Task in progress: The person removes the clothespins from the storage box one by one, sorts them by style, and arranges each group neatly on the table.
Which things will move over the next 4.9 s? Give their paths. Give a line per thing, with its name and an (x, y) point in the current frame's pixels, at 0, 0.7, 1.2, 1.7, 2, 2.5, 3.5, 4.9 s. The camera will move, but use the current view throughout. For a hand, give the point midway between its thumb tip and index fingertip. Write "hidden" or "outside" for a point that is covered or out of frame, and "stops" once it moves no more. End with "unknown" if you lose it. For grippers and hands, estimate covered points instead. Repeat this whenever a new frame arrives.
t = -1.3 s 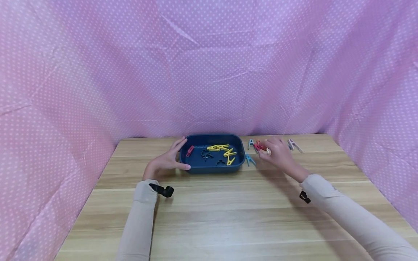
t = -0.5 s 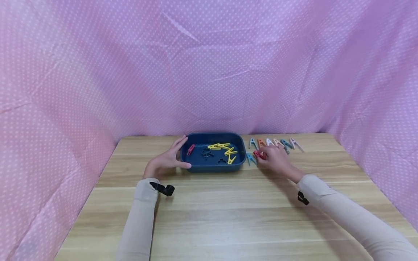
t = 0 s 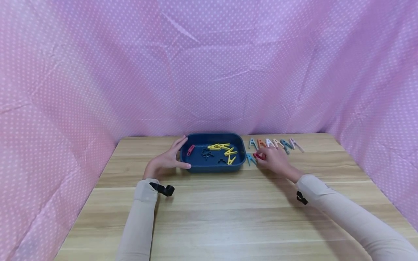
right hand: (256, 157) (256, 159) (256, 158) (254, 153) (249, 146) (233, 148) (229, 153) (230, 154)

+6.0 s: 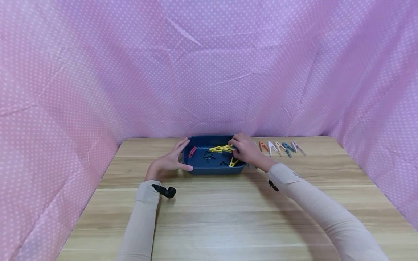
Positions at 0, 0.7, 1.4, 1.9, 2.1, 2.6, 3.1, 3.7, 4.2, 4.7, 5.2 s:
yellow clothespin: (229, 148) (237, 143) (261, 146) (266, 155) (267, 157) stops
right hand: (230, 148) (238, 144) (263, 147) (267, 157) (267, 161) (266, 164) (266, 164) (266, 165) (265, 164) (264, 163) (258, 156)

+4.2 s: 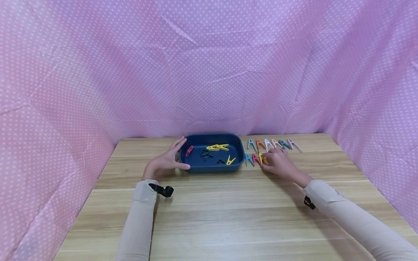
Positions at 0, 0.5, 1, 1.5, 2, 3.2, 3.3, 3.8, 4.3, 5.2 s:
right hand: (262, 162) (260, 161) (255, 154) (243, 146) (229, 145) (223, 149) stops

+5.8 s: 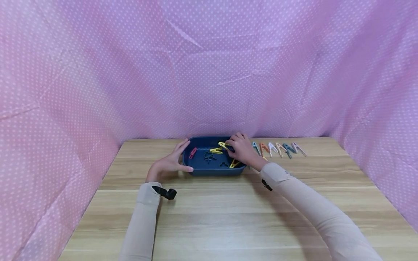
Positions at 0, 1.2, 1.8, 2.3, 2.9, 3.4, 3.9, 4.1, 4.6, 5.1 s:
yellow clothespin: (225, 146) (253, 146) (265, 149) (269, 153) (272, 157) (274, 158) (275, 160) stops
right hand: (225, 147) (254, 149) (267, 153) (271, 157) (275, 160) (276, 163) (275, 165) stops

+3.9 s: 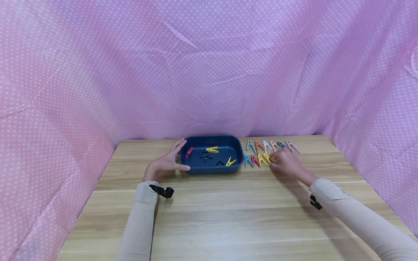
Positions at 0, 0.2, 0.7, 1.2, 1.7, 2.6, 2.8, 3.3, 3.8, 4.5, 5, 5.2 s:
right hand: (270, 162) (269, 162) (268, 164) (267, 163) (265, 158) (235, 151) (230, 153) (228, 159) (226, 160) (222, 160) stops

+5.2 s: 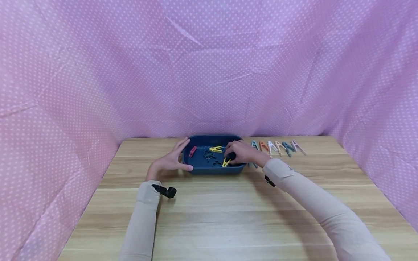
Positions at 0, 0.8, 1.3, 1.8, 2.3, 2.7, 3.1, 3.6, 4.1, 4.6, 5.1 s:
yellow clothespin: (226, 162) (224, 161) (224, 160) (224, 161) (224, 161) (224, 161) (223, 159) (226, 154) (245, 146) (268, 148) (278, 154)
right hand: (225, 162) (224, 160) (224, 159) (225, 160) (225, 160) (225, 161) (225, 159) (229, 153) (249, 147) (273, 151) (283, 157)

